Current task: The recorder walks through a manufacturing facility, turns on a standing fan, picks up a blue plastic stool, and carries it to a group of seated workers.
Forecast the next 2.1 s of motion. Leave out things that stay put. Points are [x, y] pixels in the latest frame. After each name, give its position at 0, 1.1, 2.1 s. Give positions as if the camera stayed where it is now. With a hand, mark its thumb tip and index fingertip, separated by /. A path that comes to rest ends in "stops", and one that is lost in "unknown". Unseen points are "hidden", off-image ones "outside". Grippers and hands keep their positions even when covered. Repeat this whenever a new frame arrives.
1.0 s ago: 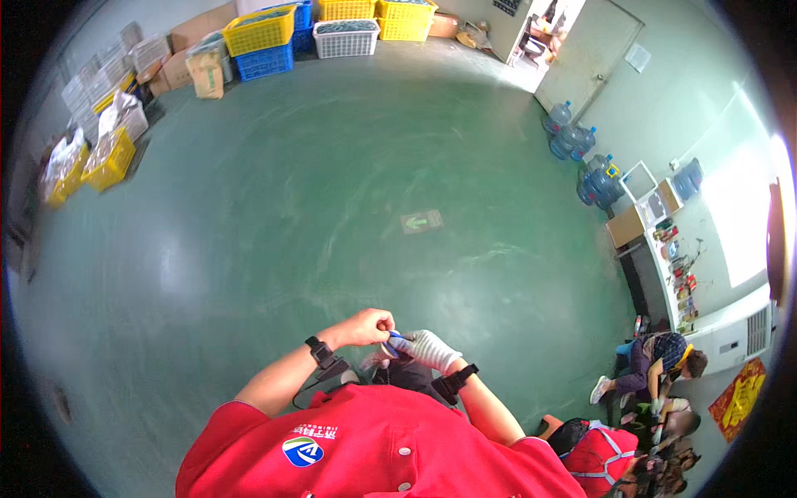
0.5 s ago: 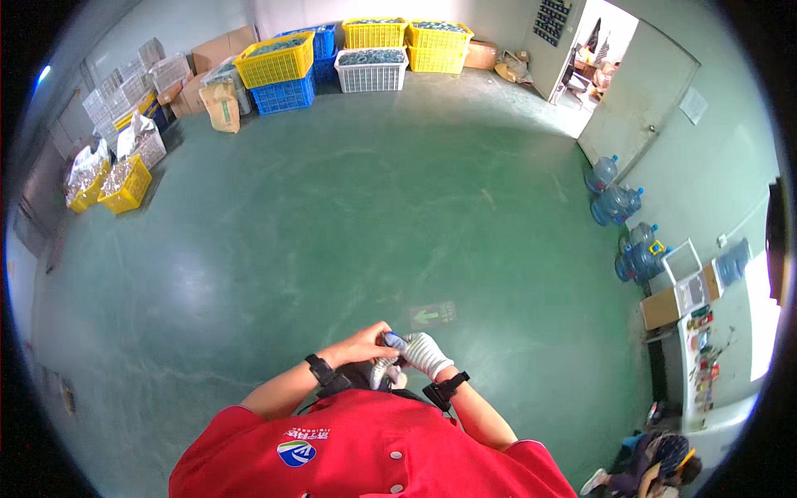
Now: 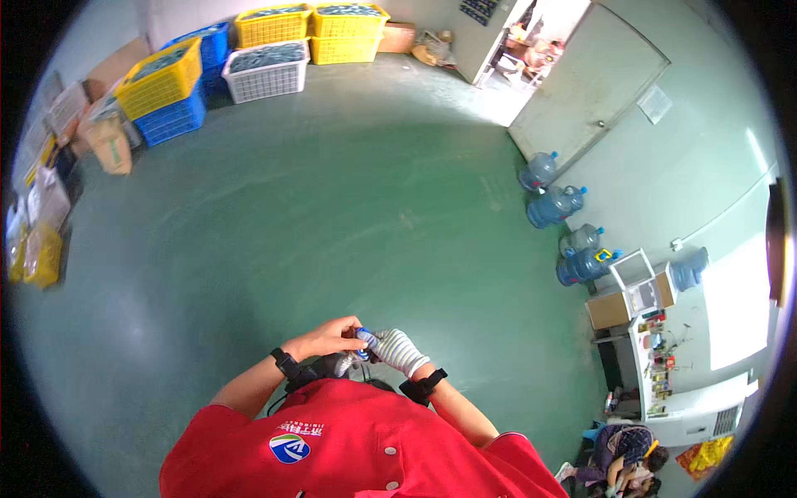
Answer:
small blue packet with white work glove: [365, 341] [481, 120] [517, 73]
left hand: [367, 342]/[364, 336] [480, 112]/[479, 116] [513, 63]/[511, 65]
right hand: [362, 334]/[370, 349] [480, 118]/[480, 128] [518, 71]/[516, 75]

